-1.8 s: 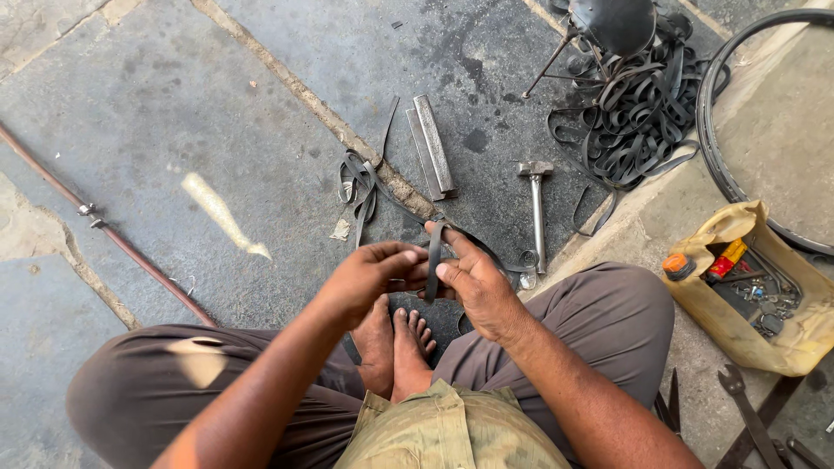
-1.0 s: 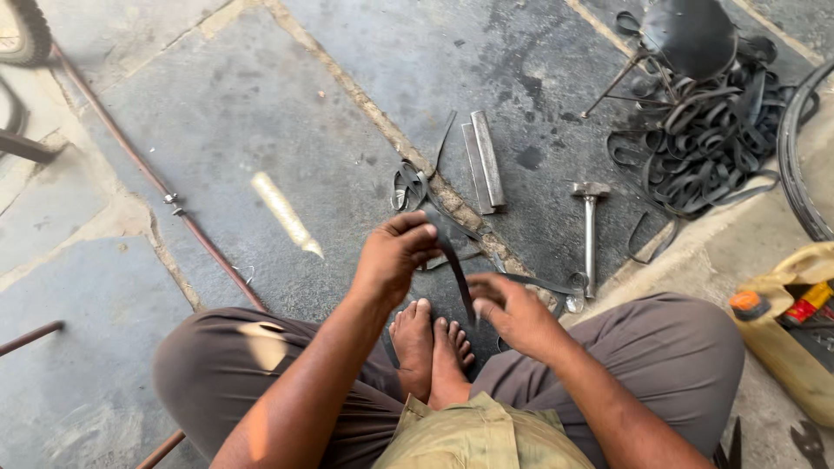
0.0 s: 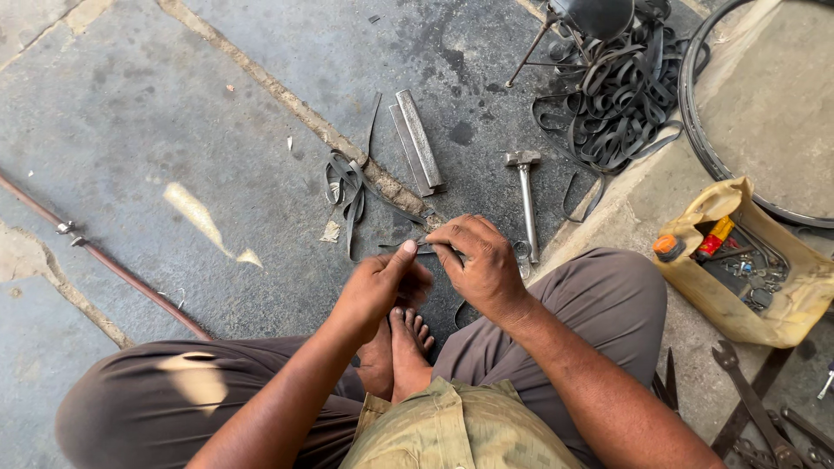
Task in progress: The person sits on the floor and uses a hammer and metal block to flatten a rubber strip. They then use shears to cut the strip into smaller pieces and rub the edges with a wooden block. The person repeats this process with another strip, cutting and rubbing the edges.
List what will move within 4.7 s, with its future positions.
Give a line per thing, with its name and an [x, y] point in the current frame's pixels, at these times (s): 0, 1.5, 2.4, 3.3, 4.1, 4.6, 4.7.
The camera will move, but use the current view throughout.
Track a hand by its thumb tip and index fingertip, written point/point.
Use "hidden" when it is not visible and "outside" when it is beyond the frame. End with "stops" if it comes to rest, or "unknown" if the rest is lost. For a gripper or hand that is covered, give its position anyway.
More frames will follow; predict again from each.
long black rubber strip: [425, 248] [440, 262] [442, 264] [474, 265] [493, 262] [468, 259] [463, 258]
large brass-handled shears: [669, 392] [669, 392] [669, 392] [669, 392] [697, 439] [643, 331] [589, 317]
left hand: [414, 247]/[426, 269] [462, 277]/[462, 260] [455, 279]/[456, 270] [449, 278]/[451, 266] [480, 277]/[486, 259] [475, 273]/[478, 250] [473, 272]/[475, 247]
right hand: [436, 250]/[435, 239] [470, 275]/[467, 273] [469, 282]/[468, 276] [496, 301]/[494, 276] outside/[700, 451] [597, 364]/[630, 333] [543, 360]/[577, 321]

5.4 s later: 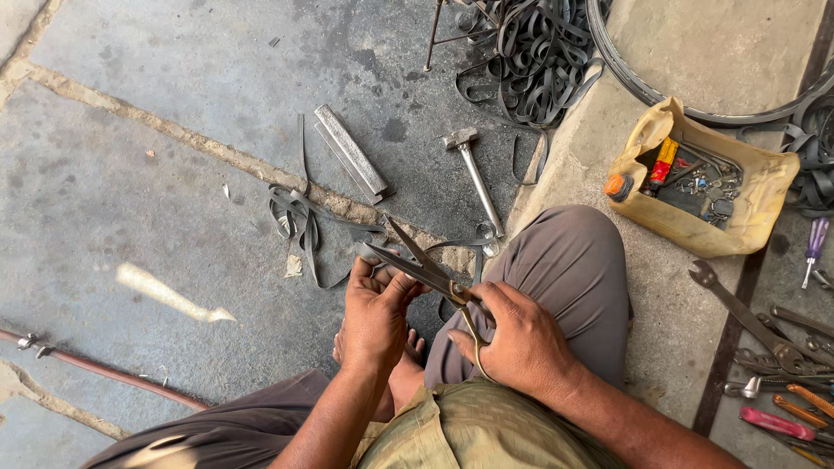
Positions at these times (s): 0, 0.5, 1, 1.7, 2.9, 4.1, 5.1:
long black rubber strip: [374, 255] [374, 255] [388, 259] [347, 264] [333, 288] [344, 275] [233, 314]
large brass-handled shears: [451, 288] [453, 290] [539, 290] [638, 385] stops
left hand: [408, 267]/[397, 253] [409, 268]/[397, 257] [396, 263]/[399, 265] [332, 270]/[331, 269] [260, 300]/[251, 298] [316, 291]/[320, 288] outside
right hand: [455, 340]/[469, 288] [463, 327]/[469, 298] [525, 303]/[540, 278] [673, 344]/[692, 331] [412, 252]/[392, 251] [368, 283]/[376, 299] [533, 192]/[530, 191]

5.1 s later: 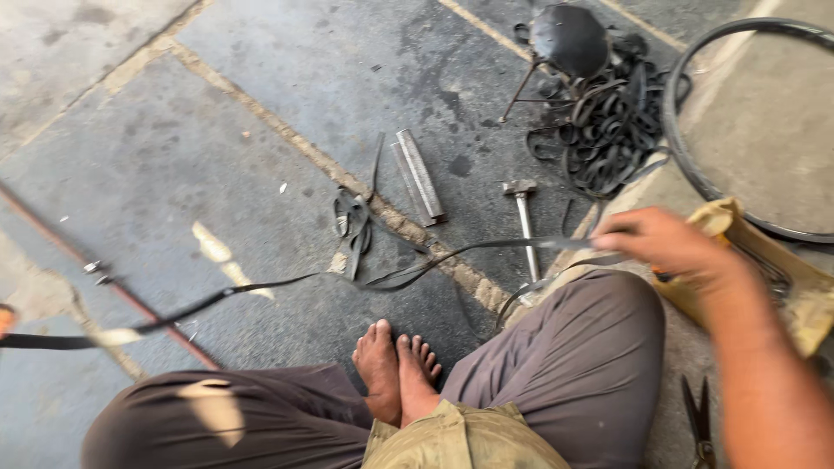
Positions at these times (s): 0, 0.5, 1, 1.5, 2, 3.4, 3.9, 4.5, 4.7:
long black rubber strip: [313, 275] [433, 290] [399, 265] [367, 267] [414, 297] [456, 268] [458, 246] [430, 244] [436, 245]
left hand: [50, 268]/[69, 246] [426, 294]/[426, 298] [251, 279]/[253, 283] [209, 286]/[206, 283] [388, 306]/[386, 309] [455, 278]/[448, 289] [342, 277]/[338, 276] [162, 268]/[122, 243] [160, 278]/[138, 251]
right hand: [595, 245]/[591, 246] [445, 301]/[443, 295] [559, 254]/[559, 258] [531, 265]/[534, 267] [463, 295]/[467, 297] [470, 279]/[461, 273] [594, 204]/[596, 201] unknown

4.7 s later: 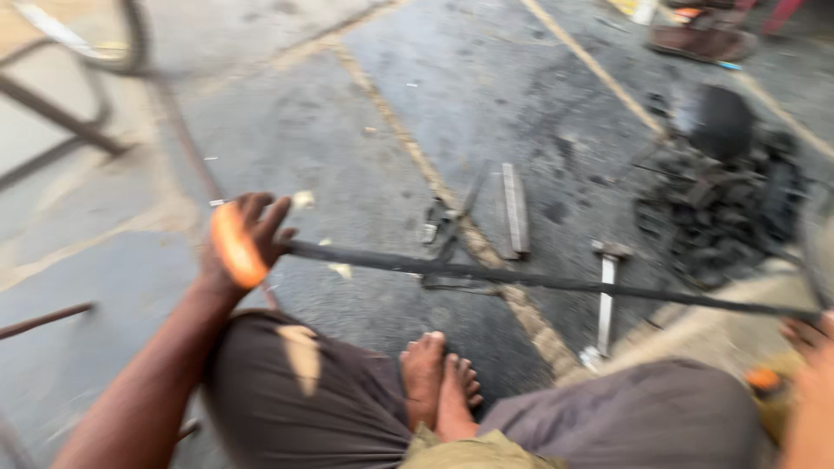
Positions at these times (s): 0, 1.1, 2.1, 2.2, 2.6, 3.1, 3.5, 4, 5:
long black rubber strip: [534, 280] [578, 359] [647, 351] [651, 346] [655, 353] [653, 347] [645, 358] [629, 332] [642, 337]
sandpaper-wrapped wooden block: hidden hidden outside outside [773, 418] [674, 374] [666, 385] [676, 383] [737, 362]
left hand: [288, 230]/[284, 201] [557, 367]/[558, 386] [639, 353]/[644, 364] [638, 351]/[636, 365] [645, 359]/[671, 328] [646, 354]/[675, 329] [645, 352]/[683, 342] [623, 337]/[637, 334] [634, 354]/[644, 345]

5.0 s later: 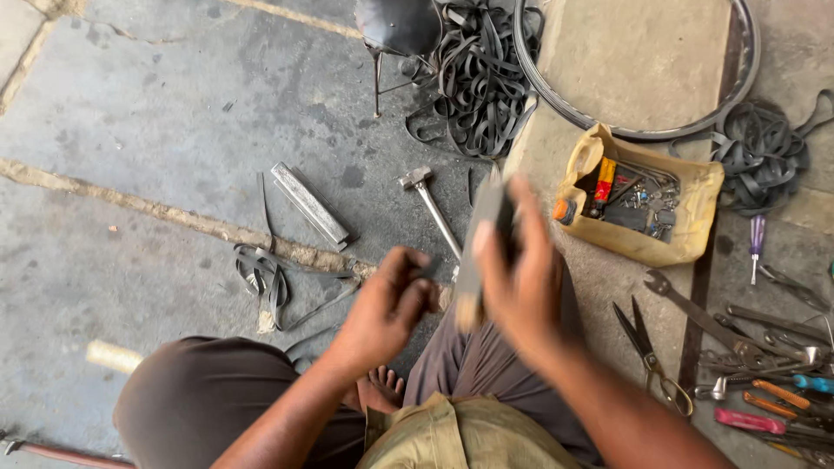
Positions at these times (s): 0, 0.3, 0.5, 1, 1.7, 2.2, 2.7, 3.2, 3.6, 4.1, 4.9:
long black rubber strip: [425, 271] [441, 288] [416, 284] [424, 299] [424, 277] [423, 289] [431, 298] [443, 298] [440, 298] [432, 277] [430, 284]
sandpaper-wrapped wooden block: [481, 250] [477, 237] [446, 335] [449, 319] [474, 287] [456, 345] [456, 318] [472, 264] [468, 268] [492, 288] [485, 283]
left hand: [427, 290]/[430, 275] [440, 297]/[446, 283] [421, 293]/[431, 276] [426, 304]/[437, 287] [423, 297]/[433, 275] [428, 292]/[434, 278] [434, 300]/[443, 285] [445, 308]/[455, 294] [440, 311]/[454, 290] [428, 290]/[434, 246] [425, 292]/[432, 280]
right hand: [476, 243]/[507, 193] [468, 225]/[496, 183] [452, 285]/[473, 228] [448, 288]/[468, 233] [478, 255]/[498, 209] [463, 291]/[480, 234] [461, 284]/[480, 230] [470, 248]/[497, 201] [467, 257]/[490, 208] [475, 279]/[471, 232] [478, 280]/[508, 219]

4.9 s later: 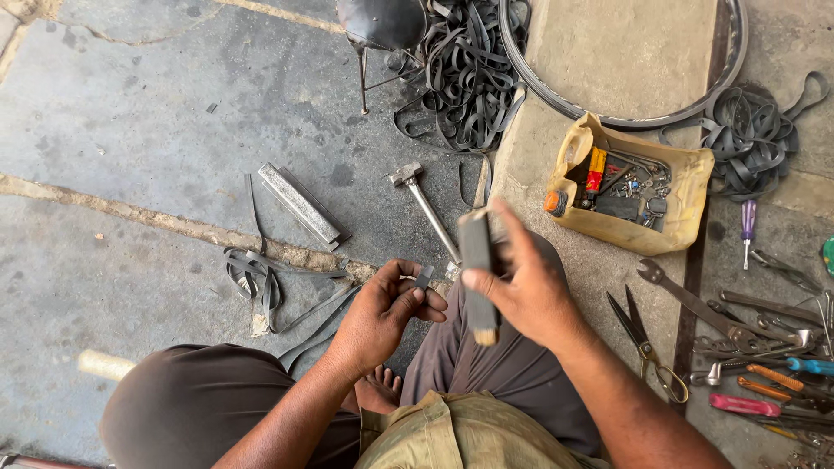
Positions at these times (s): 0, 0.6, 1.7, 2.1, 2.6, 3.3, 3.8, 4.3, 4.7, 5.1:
long black rubber strip: [422, 279] [438, 283] [439, 291] [438, 296] [449, 297] [425, 284] [441, 283] [423, 273] [438, 290] [426, 298]
sandpaper-wrapped wooden block: [478, 276] [488, 239] [467, 257] [467, 265] [490, 236] [494, 279] [481, 261] [475, 295] [464, 268] [453, 315]
left hand: [418, 287]/[424, 275] [431, 300]/[434, 286] [438, 307]/[449, 288] [440, 308]/[451, 285] [445, 302]/[448, 290] [421, 290]/[427, 271] [434, 295]/[442, 273] [418, 286]/[424, 268] [438, 304]/[446, 289] [431, 306]/[441, 288]
right hand: [471, 273]/[500, 209] [478, 234]/[501, 193] [464, 240]/[480, 196] [466, 254]/[487, 206] [480, 221]/[509, 176] [494, 260]/[479, 213] [457, 270]/[461, 220] [472, 280]/[490, 217] [462, 240]/[484, 195] [446, 264]/[466, 207]

